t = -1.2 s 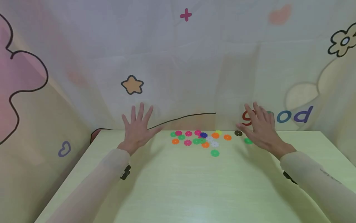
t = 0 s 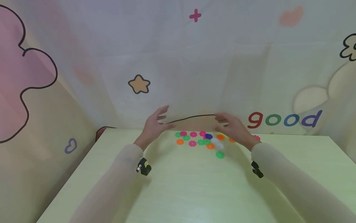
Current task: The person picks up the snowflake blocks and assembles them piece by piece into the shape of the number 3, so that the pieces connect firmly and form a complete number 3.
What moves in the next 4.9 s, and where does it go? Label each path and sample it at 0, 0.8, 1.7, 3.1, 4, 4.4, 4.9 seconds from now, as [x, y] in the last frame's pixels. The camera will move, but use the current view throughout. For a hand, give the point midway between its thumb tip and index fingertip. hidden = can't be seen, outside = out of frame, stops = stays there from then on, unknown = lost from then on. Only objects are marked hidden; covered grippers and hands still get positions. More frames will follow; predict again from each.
orange snowflake block: [180, 142] [180, 142] [180, 142] [183, 143] [192, 139] [196, 139] [199, 143]
pink snowflake block: [192, 143] [192, 143] [192, 143] [193, 143] [205, 133] [208, 135] [210, 137]
left hand: [174, 115] [179, 130] [183, 139] [184, 141] [192, 137] [195, 137] [198, 139]
right hand: [213, 121] [198, 132] [192, 140] [196, 140] [207, 131] [210, 134] [211, 136]

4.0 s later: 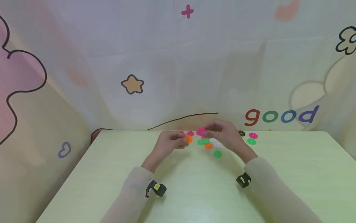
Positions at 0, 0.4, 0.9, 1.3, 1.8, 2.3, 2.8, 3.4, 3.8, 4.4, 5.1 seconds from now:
orange snowflake block: [189, 139] [192, 139] [194, 143] [194, 143] [195, 144] [195, 145] [194, 147] [196, 147] [186, 141] [179, 140] [177, 138]
pink snowflake block: [201, 133] [204, 135] [206, 136] [203, 139] [202, 140] [200, 142] [198, 143] [196, 139] [186, 135] [178, 134] [176, 133]
left hand: [189, 137] [191, 137] [194, 138] [194, 139] [194, 139] [194, 140] [195, 141] [195, 143] [186, 138] [179, 136] [177, 136]
right hand: [203, 131] [206, 134] [208, 135] [205, 138] [205, 139] [204, 141] [202, 141] [202, 136] [203, 129] [191, 128] [178, 131]

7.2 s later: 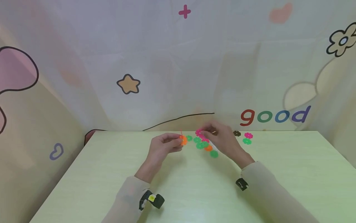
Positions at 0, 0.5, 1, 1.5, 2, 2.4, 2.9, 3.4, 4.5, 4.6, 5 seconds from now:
orange snowflake block: [183, 141] [188, 140] [187, 141] [189, 142] [189, 142] [185, 142] [188, 145] [189, 146] [191, 147] stops
pink snowflake block: [181, 134] [182, 134] [182, 134] [184, 135] [185, 134] [184, 134] [191, 138] [191, 140] [193, 142] stops
pink snowflake block: [199, 133] [196, 141] [194, 141] [194, 142] [194, 144] [190, 147] [190, 153] [191, 154] stops
green snowflake block: [214, 154] [214, 154] [214, 154] [214, 154] [214, 154] [214, 154] [214, 154] [213, 153] [208, 134] [207, 135] [204, 135]
left hand: [183, 137] [186, 138] [187, 139] [188, 140] [187, 139] [185, 137] [189, 140] [189, 141] [191, 142] stops
right hand: [201, 131] [200, 142] [199, 142] [198, 143] [198, 147] [204, 140] [212, 148] [212, 152] [208, 131] [207, 131] [205, 132]

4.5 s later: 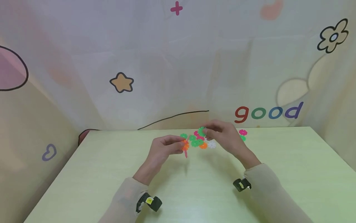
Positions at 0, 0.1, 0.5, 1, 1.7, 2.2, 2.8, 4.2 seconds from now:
orange snowflake block: [185, 145] [186, 146] [186, 146] [186, 146] [185, 146] [188, 151] [187, 157] [182, 154]
pink snowflake block: [187, 139] [188, 140] [189, 140] [190, 141] [189, 142] [190, 144] [188, 150] [182, 147]
pink snowflake block: [186, 154] [186, 154] [185, 154] [185, 155] [183, 154] [191, 159] [192, 164] [188, 160]
green snowflake block: [202, 132] [200, 132] [197, 133] [195, 135] [194, 136] [193, 138] [190, 142] [184, 139]
right hand: [202, 128] [202, 128] [199, 130] [197, 133] [197, 134] [196, 135] [194, 138] [200, 136]

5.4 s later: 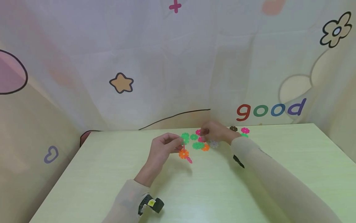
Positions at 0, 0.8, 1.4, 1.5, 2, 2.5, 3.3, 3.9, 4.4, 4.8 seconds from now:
orange snowflake block: [184, 154] [183, 154] [184, 156] [184, 156] [185, 158] [185, 159] [194, 162] stops
pink snowflake block: [184, 147] [183, 147] [184, 148] [184, 148] [185, 151] [185, 152] [192, 155] stops
pink snowflake block: [189, 160] [189, 160] [190, 162] [191, 162] [191, 166] [191, 167] [203, 165] [202, 162] stops
green snowflake block: [185, 139] [185, 139] [185, 140] [185, 141] [187, 143] [187, 144] [190, 149] [187, 147] stops
pink snowflake block: [201, 139] [200, 137] [194, 134] [194, 134] [193, 137] [192, 137] [191, 141] [188, 139] stops
left hand: [184, 138] [183, 137] [185, 137] [185, 138] [187, 139] [187, 140] [190, 142] [187, 140] stops
right hand: [201, 137] [201, 134] [197, 132] [197, 133] [196, 136] [194, 137] [193, 137] [200, 128] [204, 127] [204, 130]

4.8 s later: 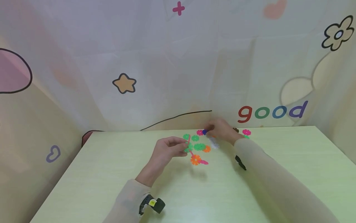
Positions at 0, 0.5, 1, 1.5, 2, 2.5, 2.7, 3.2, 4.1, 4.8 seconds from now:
pink snowflake block: [204, 162] [204, 163] [203, 163] [201, 164] [201, 166] [200, 166] [200, 166] [198, 166] [205, 162] [205, 163]
pink snowflake block: [189, 139] [190, 140] [191, 140] [191, 139] [192, 140] [192, 141] [192, 141] [190, 142] [191, 145] [189, 148]
blue snowflake block: [205, 132] [204, 128] [203, 123] [198, 129] [195, 132] [194, 132] [194, 133] [193, 134] [191, 138] [189, 141]
right hand: [205, 131] [205, 130] [204, 121] [201, 126] [199, 129] [198, 130] [197, 131] [196, 132] stops

